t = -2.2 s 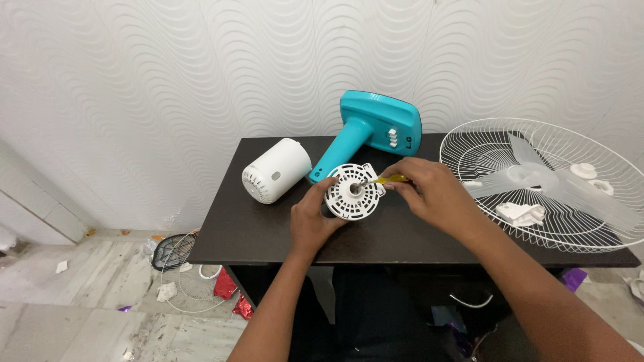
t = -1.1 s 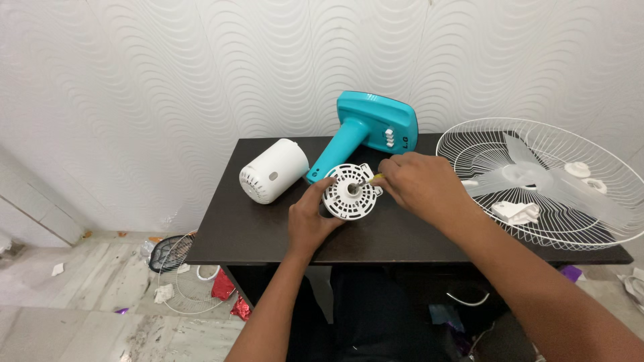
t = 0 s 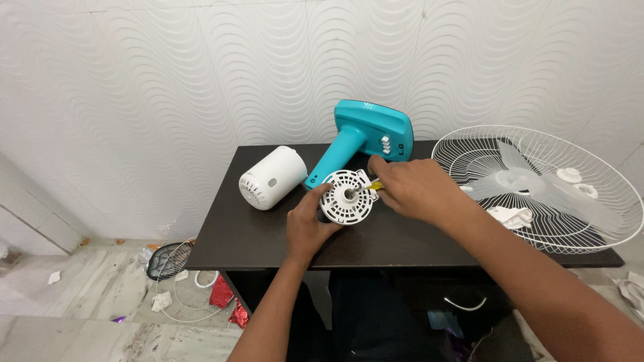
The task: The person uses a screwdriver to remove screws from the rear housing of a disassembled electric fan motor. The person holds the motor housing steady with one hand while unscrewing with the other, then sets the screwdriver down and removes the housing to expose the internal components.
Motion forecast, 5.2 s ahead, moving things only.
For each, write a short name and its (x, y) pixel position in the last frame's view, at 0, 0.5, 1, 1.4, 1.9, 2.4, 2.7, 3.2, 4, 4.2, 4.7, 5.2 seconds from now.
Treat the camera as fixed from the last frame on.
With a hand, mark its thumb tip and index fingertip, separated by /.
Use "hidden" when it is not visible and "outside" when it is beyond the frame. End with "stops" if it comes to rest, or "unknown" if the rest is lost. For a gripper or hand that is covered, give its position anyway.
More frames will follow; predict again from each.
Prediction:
yellow-handled screwdriver: (375, 186) (375, 188) (375, 185) (372, 190) (372, 189) (373, 188) (374, 186) (368, 187) (370, 183) (373, 181) (382, 198) (377, 198)
right hand: (378, 193)/(382, 171) (378, 190)/(388, 181) (374, 192)/(390, 184) (368, 193)/(386, 185) (370, 195)/(380, 188) (375, 191)/(384, 186) (374, 194)/(399, 193) (372, 194)/(391, 190) (369, 191)/(378, 185) (369, 190)/(379, 186) (391, 206)/(382, 196) (402, 208)/(378, 194)

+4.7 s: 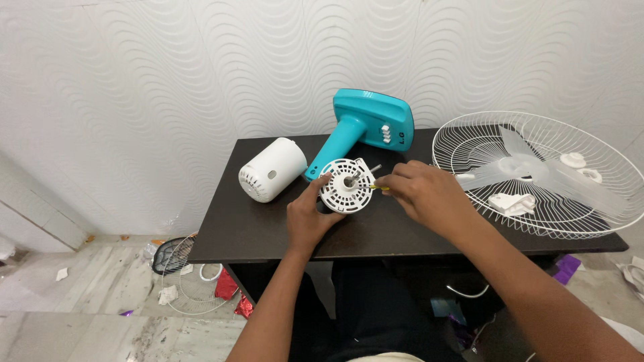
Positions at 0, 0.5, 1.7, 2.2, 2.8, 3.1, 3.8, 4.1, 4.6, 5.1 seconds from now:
yellow-handled screwdriver: (380, 187) (375, 187) hidden hidden (375, 195) (372, 195) (374, 199) (375, 200) (366, 207) (362, 214)
right hand: (390, 194)/(380, 185) (401, 196)/(376, 183) (372, 200)/(392, 195) (368, 202)/(385, 194) (380, 206)/(380, 183) (374, 201)/(385, 193) (358, 197)/(382, 194) (376, 201)/(397, 196) (346, 209)/(351, 188) (338, 231)/(360, 181)

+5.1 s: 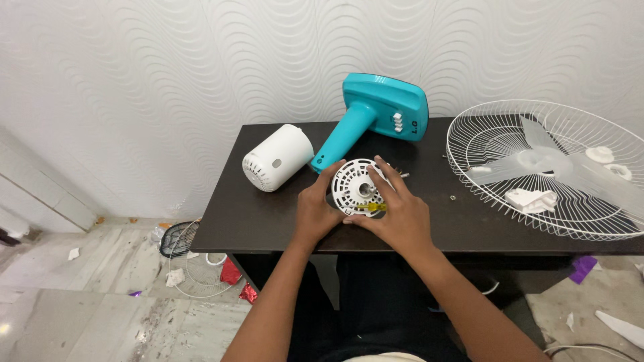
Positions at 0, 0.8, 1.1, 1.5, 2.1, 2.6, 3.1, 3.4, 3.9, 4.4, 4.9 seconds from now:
fan motor with white vented housing: (360, 188) (354, 178) (352, 179) (353, 178) (353, 177) (351, 177) (355, 182) (355, 185) stops
yellow-handled screwdriver: (372, 207) (435, 170) (407, 192) stops
small metal screw: (444, 156) (444, 156) (444, 156) hidden hidden hidden (377, 170) (365, 171) (357, 176) (358, 180) hidden
left hand: (359, 206)/(343, 160) (357, 200)/(326, 148) (356, 201)/(324, 148) (354, 199)/(325, 148) (354, 197)/(326, 146) (354, 196)/(325, 147) (357, 199)/(331, 147) (358, 202)/(334, 149) (358, 199)/(338, 150) (358, 200)/(340, 151) (359, 200)/(343, 152)
right hand: (346, 224)/(371, 172) (421, 178)/(430, 166) (407, 205)/(416, 191) (438, 153)/(444, 143) (441, 151)/(441, 147) (408, 166)/(411, 160) (380, 169)/(380, 163) (369, 177)/(367, 169) (359, 179)/(361, 173) stops

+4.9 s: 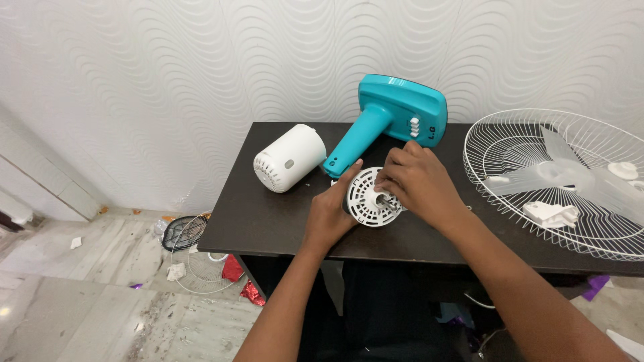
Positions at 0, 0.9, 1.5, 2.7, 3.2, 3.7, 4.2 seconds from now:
yellow-handled screwdriver: (427, 209) (427, 209) (419, 197) (428, 213) (428, 202) (421, 200) (412, 193)
left hand: (373, 208)/(361, 159) (376, 209)/(359, 159) (368, 205)/(353, 153) (368, 210)/(360, 160) (370, 211)/(367, 166) stops
right hand: (376, 189)/(383, 183) (379, 184)/(379, 177) (419, 197)/(432, 186) (423, 212)/(419, 204) (415, 204)/(413, 193) (409, 201)/(408, 192) (408, 200)/(418, 189)

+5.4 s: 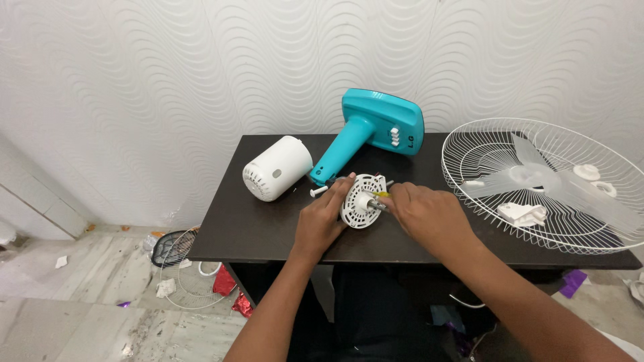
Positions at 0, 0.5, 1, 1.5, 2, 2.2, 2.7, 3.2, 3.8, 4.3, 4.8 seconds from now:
yellow-handled screwdriver: (383, 195) (385, 195) (387, 193) (387, 194) (386, 192) (389, 193) (387, 191) (386, 188) (390, 182) (397, 191) (394, 194)
left hand: (356, 217)/(353, 173) (354, 217)/(353, 173) (356, 216)/(354, 173) (356, 218)/(355, 174) (354, 220)/(352, 173) (355, 219)/(352, 173) (354, 218)/(351, 172) (355, 218)/(351, 171) (356, 217)/(346, 169) (353, 220)/(336, 164) (354, 218)/(338, 165)
right hand: (381, 204)/(402, 200) (387, 204)/(406, 204) (388, 199)/(406, 192) (383, 197)/(406, 195) (384, 195)/(408, 195) (394, 201)/(401, 187) (397, 198)/(399, 185) (385, 197)/(394, 179) (392, 189)/(394, 177) (418, 203)/(402, 186) (413, 207)/(400, 189)

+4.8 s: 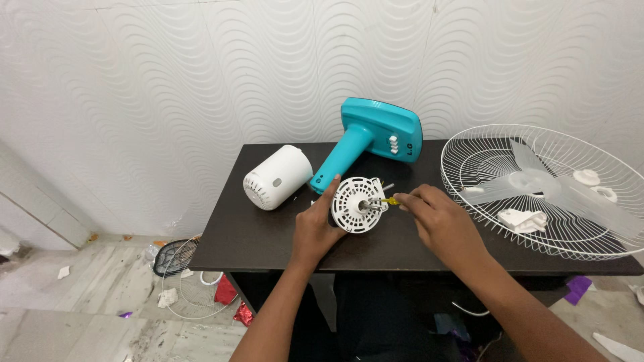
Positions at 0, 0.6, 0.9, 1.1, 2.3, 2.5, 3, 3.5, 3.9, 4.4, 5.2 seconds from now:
yellow-handled screwdriver: (392, 201) (392, 201) (392, 204) (390, 203) (387, 207) (390, 215) (395, 233) (386, 231) (393, 235) (417, 234) (396, 244)
left hand: (354, 226)/(337, 173) (354, 225)/(338, 174) (355, 225)/(339, 174) (354, 225)/(339, 174) (359, 222)/(342, 183) (358, 222)/(339, 185) (357, 224)/(340, 186) (358, 223)/(344, 185) (357, 225)/(344, 185) (355, 224)/(347, 186) (356, 225)/(349, 188)
right hand: (412, 214)/(398, 196) (410, 213)/(398, 195) (400, 213)/(402, 204) (394, 211)/(405, 206) (391, 207)/(390, 224) (394, 214)/(381, 216) (390, 240)/(383, 226) (386, 238)/(381, 226) (386, 230)/(386, 231) (409, 234)/(411, 229) (388, 249)/(390, 237)

